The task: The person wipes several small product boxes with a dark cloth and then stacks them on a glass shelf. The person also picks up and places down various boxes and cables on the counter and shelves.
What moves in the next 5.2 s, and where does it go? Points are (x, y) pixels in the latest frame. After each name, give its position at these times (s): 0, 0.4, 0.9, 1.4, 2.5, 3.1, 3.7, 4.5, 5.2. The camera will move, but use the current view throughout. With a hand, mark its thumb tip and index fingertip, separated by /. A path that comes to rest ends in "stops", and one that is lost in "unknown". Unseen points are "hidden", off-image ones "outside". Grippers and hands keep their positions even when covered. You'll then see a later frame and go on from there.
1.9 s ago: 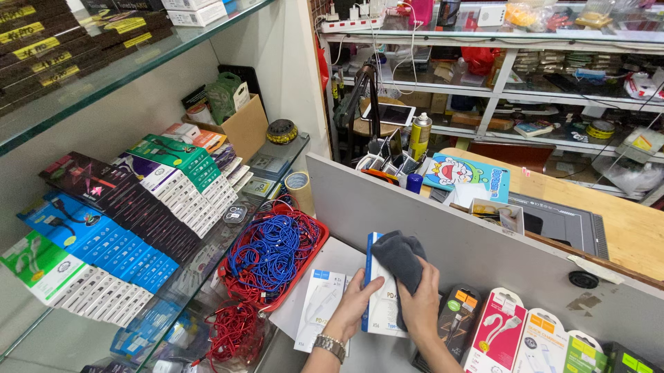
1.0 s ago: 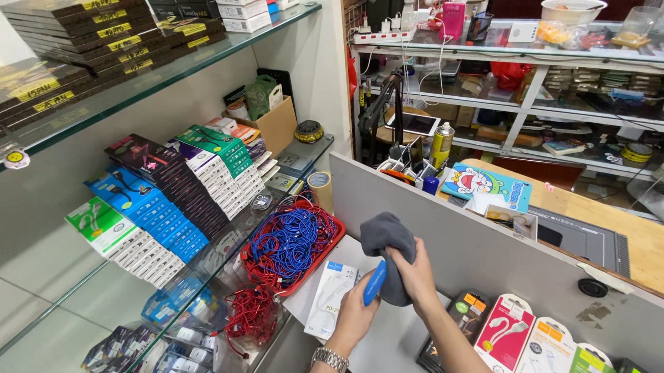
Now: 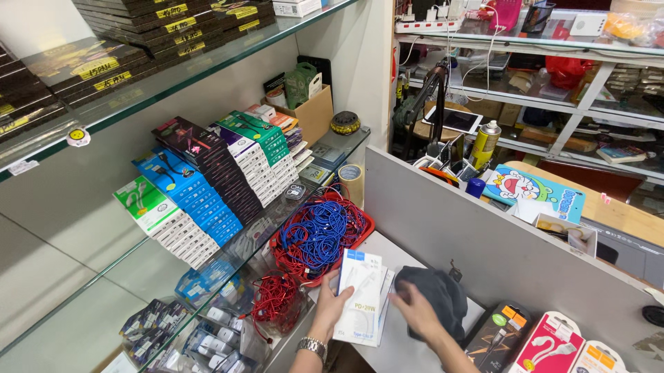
white PD 20W cable box: (359, 297) (359, 300) (366, 291) (373, 291) (347, 284) outside outside outside outside
left hand: (352, 287)/(341, 272) (351, 291)/(342, 276) (357, 280)/(351, 280) (366, 289)/(375, 296) (329, 289)/(335, 281) outside outside outside outside
right hand: (390, 296)/(402, 282) (369, 314)/(386, 296) (374, 305)/(393, 296) (370, 304)/(379, 307) (360, 286)/(368, 275) (256, 363)/(258, 342) outside outside outside

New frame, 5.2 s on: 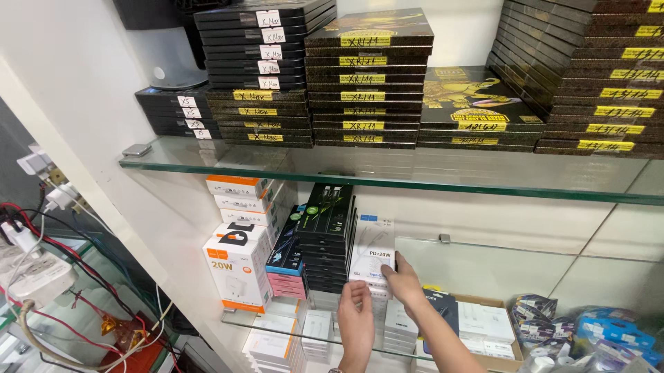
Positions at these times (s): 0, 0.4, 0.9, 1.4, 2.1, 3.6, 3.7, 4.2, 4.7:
left hand: (366, 292)/(365, 286) (361, 294)/(361, 291) (457, 303)/(461, 305) outside outside outside outside outside outside
right hand: (385, 269)/(399, 256) (385, 271)/(390, 261) (468, 293)/(464, 279) outside outside outside outside outside outside

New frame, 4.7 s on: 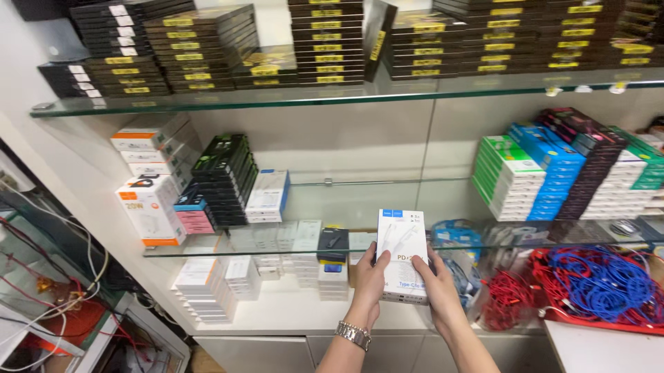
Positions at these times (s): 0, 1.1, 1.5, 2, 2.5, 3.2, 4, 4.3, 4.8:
stack of white PD 20W cable boxes: (403, 255) (281, 186) (274, 184) (279, 180) (269, 187) (269, 187) hidden hidden hidden
left hand: (388, 253)/(380, 242) (257, 211)/(267, 219) (251, 203)/(262, 212) (272, 213)/(279, 216) (322, 218)/(330, 222) (483, 306)/(489, 313) outside outside outside
right hand: (416, 260)/(421, 249) (279, 186)/(297, 187) (277, 184)/(289, 186) (287, 186)/(297, 188) (338, 220)/(342, 216) (514, 323)/(508, 311) outside outside outside

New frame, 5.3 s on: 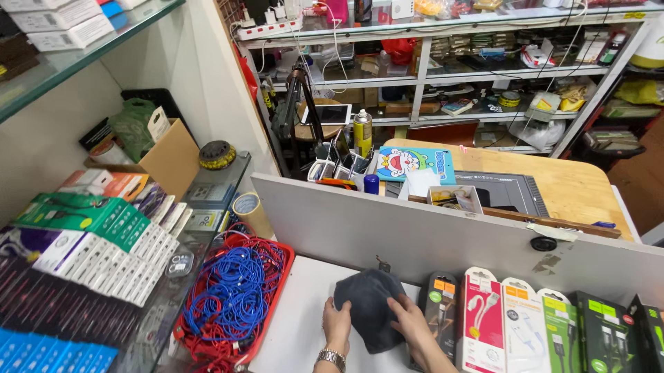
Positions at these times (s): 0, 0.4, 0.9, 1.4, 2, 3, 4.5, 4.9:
dark gray cloth: (371, 306) (369, 301) (472, 289) (496, 334) (495, 336) (408, 337) (412, 348) (430, 369)
black and orange cable box: (440, 311) (440, 311) (440, 311) (438, 324) (437, 328) (389, 320) (390, 298) (343, 309)
left hand: (349, 303)/(330, 298) (356, 284)/(351, 286) (403, 277)/(402, 276) (432, 316)/(426, 333) (437, 328)/(415, 326) (386, 305)/(397, 308) (380, 305)/(411, 307) (332, 294)/(346, 294)
right hand: (392, 298)/(400, 294) (372, 300)/(397, 279) (502, 281)/(524, 276) (509, 346)/(543, 326) (507, 361)/(536, 327) (399, 334)/(402, 319) outside/(409, 347) (457, 351)/(459, 339)

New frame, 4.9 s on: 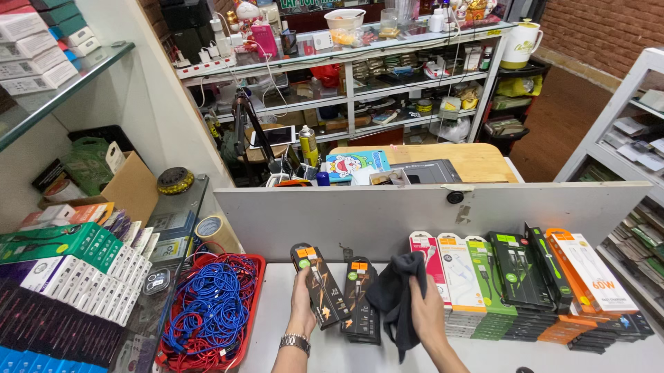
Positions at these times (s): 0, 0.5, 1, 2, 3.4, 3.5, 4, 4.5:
dark gray cloth: (395, 298) (387, 281) (391, 287) (375, 259) (377, 277) (374, 274) (387, 263) (382, 262)
black and orange cable box: (320, 285) (325, 308) (320, 311) (320, 311) (320, 311) (320, 311) hidden hidden
black and orange cable box: (360, 298) (360, 298) (362, 293) (372, 302) (321, 311) stops
black and orange cable box: hidden hidden hidden hidden (361, 291) (361, 291) (362, 287) (362, 269)
left hand: (308, 265)/(320, 266) (321, 300)/(311, 289) (362, 290)/(348, 290) (381, 296)/(375, 279) (310, 289)/(302, 281) (314, 291)/(305, 282) (370, 292)/(344, 280) (370, 265)/(369, 260)
right hand: (411, 278)/(413, 272) (386, 268)/(391, 268) (393, 273)/(397, 274) (373, 274)/(377, 259) (384, 270)/(386, 253) (381, 268)/(384, 253) (390, 260)/(398, 245) (381, 251)/(386, 237)

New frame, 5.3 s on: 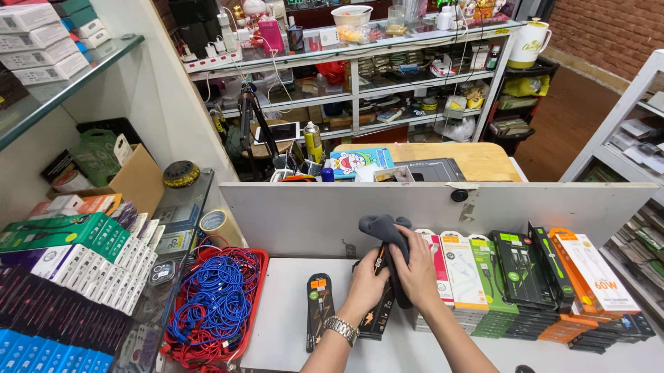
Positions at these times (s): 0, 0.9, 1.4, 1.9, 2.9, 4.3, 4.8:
dark gray cloth: (388, 243) (371, 270) (405, 285) (384, 268) (396, 276) (374, 281) (392, 280)
black and orange cable box: (381, 267) (352, 272) (356, 279) (370, 277) (306, 308) (306, 308) hidden
black and teal data cable box: hidden hidden hidden hidden (362, 292) (348, 294) (316, 310)
left hand: (389, 267)/(385, 247) (337, 253)/(339, 247) (331, 264)/(334, 259) (379, 270)/(383, 267) (378, 309)/(346, 270) (344, 289)/(346, 280) (314, 305)/(292, 287)
right hand: (390, 247)/(395, 229) (384, 285)/(386, 268) (403, 266)/(409, 251) (383, 257)/(385, 239) (396, 250)/(403, 244) (373, 261)/(372, 248) (396, 251)/(402, 248)

